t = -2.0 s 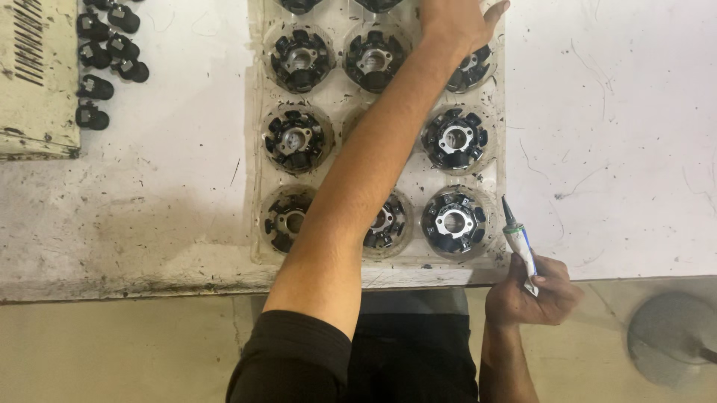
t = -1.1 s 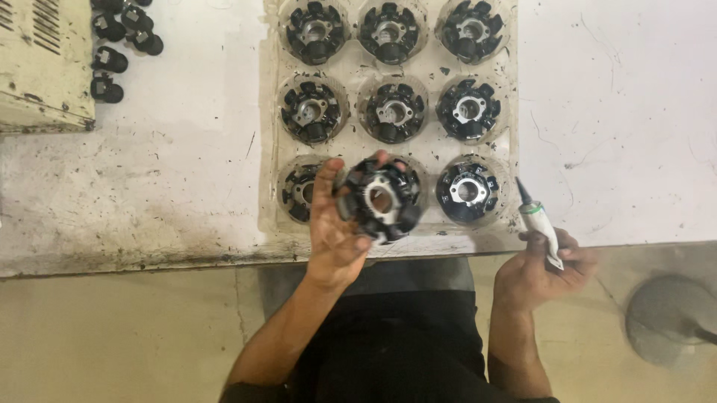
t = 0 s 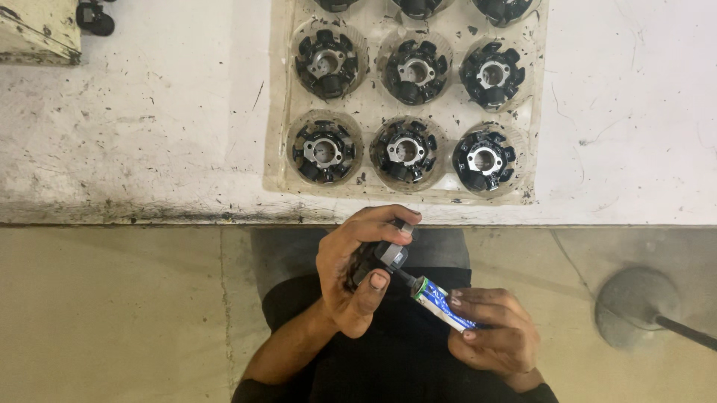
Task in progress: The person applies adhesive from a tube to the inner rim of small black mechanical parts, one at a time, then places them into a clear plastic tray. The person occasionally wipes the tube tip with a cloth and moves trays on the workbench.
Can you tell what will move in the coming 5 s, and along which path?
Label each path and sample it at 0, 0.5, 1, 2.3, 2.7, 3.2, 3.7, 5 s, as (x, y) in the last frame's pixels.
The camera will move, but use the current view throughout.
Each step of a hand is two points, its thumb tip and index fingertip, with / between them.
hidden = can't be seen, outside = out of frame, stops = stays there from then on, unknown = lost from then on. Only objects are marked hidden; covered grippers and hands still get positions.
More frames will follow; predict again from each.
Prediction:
adhesive tube with black nozzle: (440, 303) (442, 288) (453, 287) (461, 304) (598, 179) (569, 152) (571, 159) (522, 146)
black round stator with metal hub: (375, 255) (363, 221) (362, 223) (358, 230) (436, 100) outside outside outside
left hand: (385, 273)/(401, 232) (364, 232)/(387, 192) (314, 214)/(349, 174) (309, 208)/(356, 183) (435, 43)/(450, 41) unknown
right hand: (449, 318)/(478, 327) (452, 308)/(485, 314) (450, 313)/(495, 312) (475, 322)/(518, 324) (596, 193)/(624, 211) (571, 158)/(592, 182) (572, 164)/(594, 189) (517, 158)/(537, 162)

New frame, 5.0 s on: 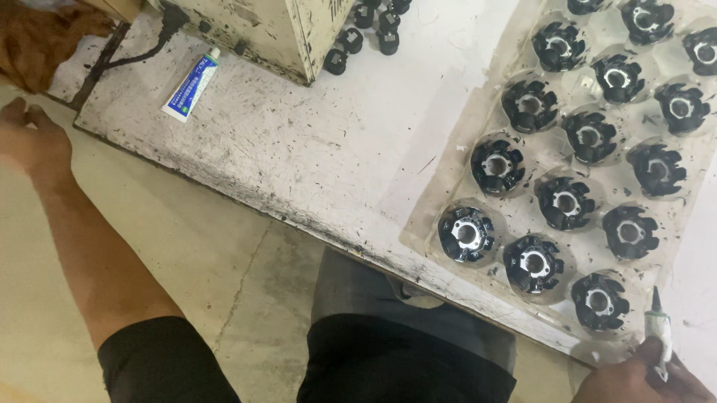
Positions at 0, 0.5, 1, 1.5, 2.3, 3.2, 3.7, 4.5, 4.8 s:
adhesive tube with black nozzle: (658, 332) (651, 330) (647, 329) (631, 355) (440, 305) (393, 266) (411, 273) (415, 284) (414, 287)
stained orange-brown cloth: (43, 39) (43, 39) (167, 103) (328, 184) (320, 156) (356, 216) (374, 225) (395, 259) (414, 272)
right hand: (651, 340)/(667, 350) (635, 345)/(659, 361) (638, 347)/(663, 363) (642, 365)/(665, 388) (443, 317)/(476, 331) (399, 272)/(425, 269) (416, 278)/(439, 277) (436, 294)/(437, 284) (438, 298)/(435, 288)

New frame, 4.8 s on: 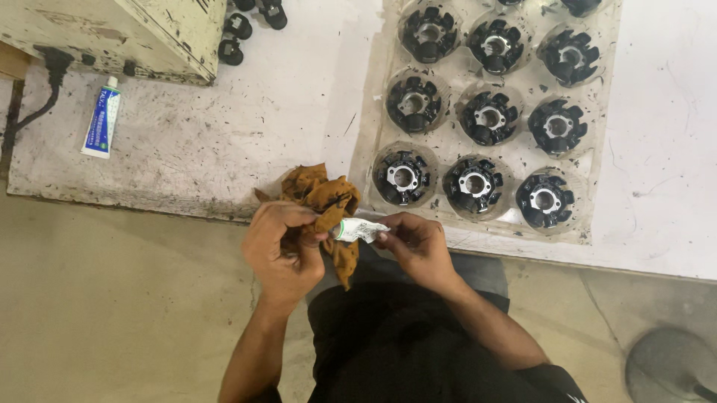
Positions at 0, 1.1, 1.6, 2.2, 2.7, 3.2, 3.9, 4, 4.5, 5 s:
adhesive tube with black nozzle: (357, 231) (388, 230) (365, 248) (357, 255) (360, 263) (368, 261) (370, 261) (375, 259) (376, 261) (374, 269)
stained orange-brown cloth: (320, 210) (355, 231) (343, 238) (339, 243) (344, 248) (350, 244) (353, 240) (356, 239) (358, 242) (353, 245)
left hand: (309, 225)/(308, 220) (344, 263)/(354, 266) (316, 227)/(314, 222) (318, 226)/(310, 225) (324, 235)/(317, 230) (336, 239)/(326, 234) (339, 233)/(330, 230) (343, 235)/(333, 231) (346, 240)/(336, 238) (335, 241)/(328, 238)
right hand: (382, 234)/(378, 226) (403, 221)/(405, 207) (382, 268)/(382, 250) (377, 255)/(378, 267) (374, 279)/(371, 276) (383, 260)/(389, 275) (389, 259)/(386, 278) (390, 256)/(395, 273) (378, 276)/(378, 270) (393, 268)/(399, 283)

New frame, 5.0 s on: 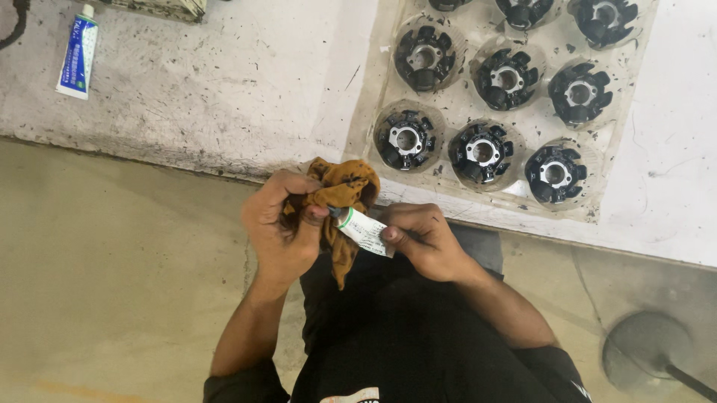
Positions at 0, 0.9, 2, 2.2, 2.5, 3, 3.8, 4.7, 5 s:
adhesive tube with black nozzle: (364, 231) (362, 239) (383, 262) (385, 248) (389, 241) (392, 244) (377, 254) (376, 233) (350, 233)
stained orange-brown cloth: (342, 201) (342, 199) (371, 217) (374, 206) (380, 196) (379, 198) (364, 207) (347, 207) (328, 206)
left hand: (322, 195)/(315, 192) (328, 193)/(321, 191) (369, 201)/(361, 199) (373, 197)/(362, 193) (365, 207)/(366, 198) (369, 219)/(371, 215) (349, 205)/(342, 199) (322, 227)/(310, 225) (292, 231)/(285, 230)
right hand: (383, 230)/(389, 247) (383, 271)/(374, 248) (390, 314)/(396, 296) (388, 283)/(395, 275) (392, 263)/(399, 263) (393, 255)/(420, 266) (387, 287)/(391, 273) (384, 237)/(388, 237) (358, 244)/(351, 222)

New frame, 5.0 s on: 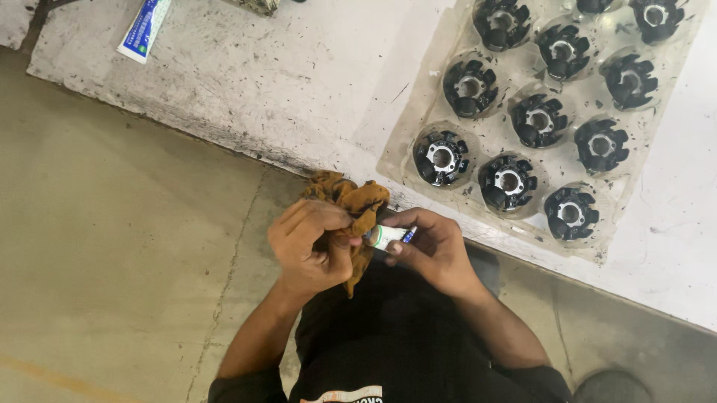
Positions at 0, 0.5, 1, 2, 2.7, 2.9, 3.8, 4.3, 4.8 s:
adhesive tube with black nozzle: (388, 236) (383, 225) (379, 227) (422, 207) (461, 222) (532, 220) (667, 222) (653, 209) (658, 207)
stained orange-brown cloth: (354, 210) (349, 211) (345, 211) (166, 19) (177, 44) stops
left hand: (340, 223)/(340, 220) (335, 207)/(329, 204) (334, 202)/(327, 201) outside (392, 173)/(382, 155) (419, 187)/(414, 172) outside unknown
right hand: (393, 248)/(390, 226) (382, 238)/(387, 216) (390, 229)/(391, 225) (427, 220)/(427, 200) (452, 236)/(473, 211) (513, 232)/(541, 213) (650, 221)/(673, 217) (638, 209)/(662, 206) (647, 209)/(665, 203)

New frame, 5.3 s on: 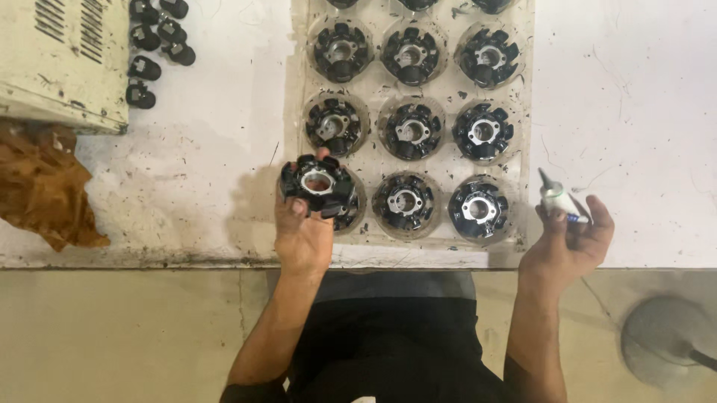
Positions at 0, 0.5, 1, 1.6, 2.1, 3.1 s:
adhesive tube with black nozzle: (560, 201) (422, 307) (411, 318) (410, 319) (412, 318) (416, 314)
black round stator with metal hub: (317, 185) (326, 290) (329, 297) (335, 290) (337, 287) (340, 279)
left hand: (302, 203)/(295, 157) (306, 309)/(325, 258) (320, 324)/(339, 281) (324, 309)/(345, 271) (324, 307)/(344, 268) (301, 275)/(333, 242)
right hand: (557, 213)/(584, 201) (427, 312)/(451, 311) (413, 321)/(437, 331) (413, 322)/(431, 337) (418, 324)/(434, 336) (415, 319)/(439, 332)

